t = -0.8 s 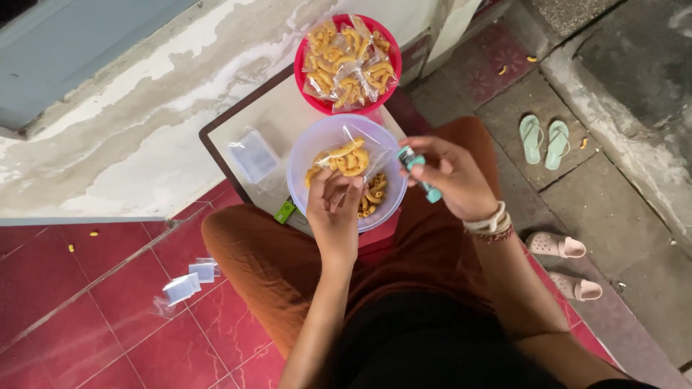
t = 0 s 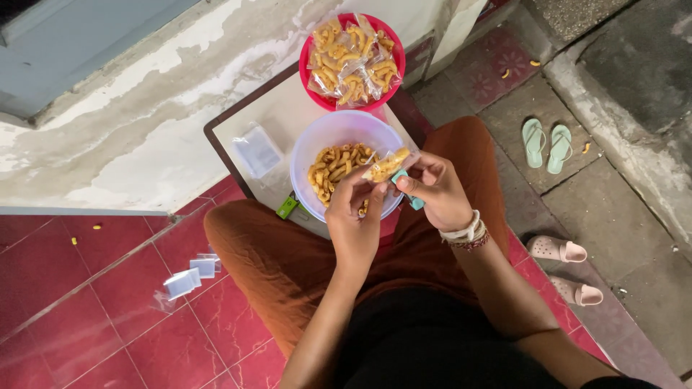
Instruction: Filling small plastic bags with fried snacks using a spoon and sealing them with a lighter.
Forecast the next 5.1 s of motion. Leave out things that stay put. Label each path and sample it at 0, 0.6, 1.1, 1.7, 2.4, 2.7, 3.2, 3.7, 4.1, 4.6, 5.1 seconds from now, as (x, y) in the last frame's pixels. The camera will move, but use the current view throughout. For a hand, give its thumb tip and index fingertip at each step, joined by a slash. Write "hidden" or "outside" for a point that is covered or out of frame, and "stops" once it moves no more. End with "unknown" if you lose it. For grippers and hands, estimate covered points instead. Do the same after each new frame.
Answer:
small clear bag filled with fried snacks: (386, 166) (355, 154) (334, 53) (345, 44) (331, 51) stops
small teal sealing tool: (407, 187) (416, 145) hidden hidden hidden hidden hidden hidden hidden hidden hidden
empty small clear plastic bag: hidden hidden hidden hidden hidden hidden (389, 125) (397, 128) (396, 116) (382, 112) (420, 101)
left hand: (382, 185)/(370, 165) (363, 178)/(347, 164) (335, 84)/(318, 62) (332, 55)/(319, 45) (339, 183)/(340, 174) (335, 185)/(336, 178) (332, 185)/(333, 178) stops
right hand: (398, 182)/(395, 174) (409, 123)/(416, 123) (391, 142)/(395, 144) (384, 141)/(396, 133) (389, 139)/(396, 132) (389, 137)/(397, 132) (399, 124)/(404, 125) (414, 116)/(410, 126) (420, 113)/(411, 118) (398, 122)/(398, 109) (421, 115)/(425, 114)

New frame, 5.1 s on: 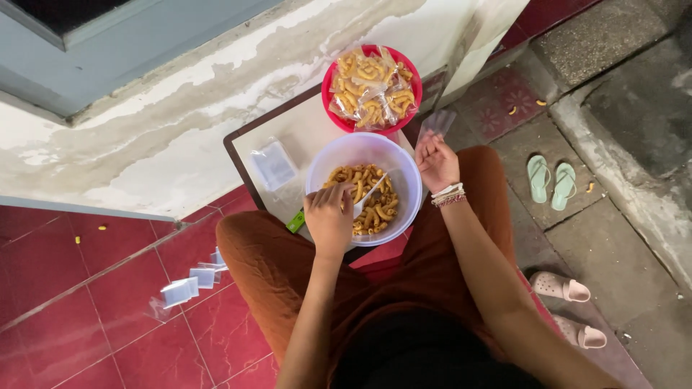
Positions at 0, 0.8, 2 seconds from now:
empty small clear plastic bag: (436, 125) (375, 156) (358, 181)
left hand: (348, 192)/(349, 187) (353, 187)/(344, 170) (358, 185)/(352, 182)
right hand: (435, 139)/(440, 138) (385, 172)/(387, 146) (375, 195)/(370, 181)

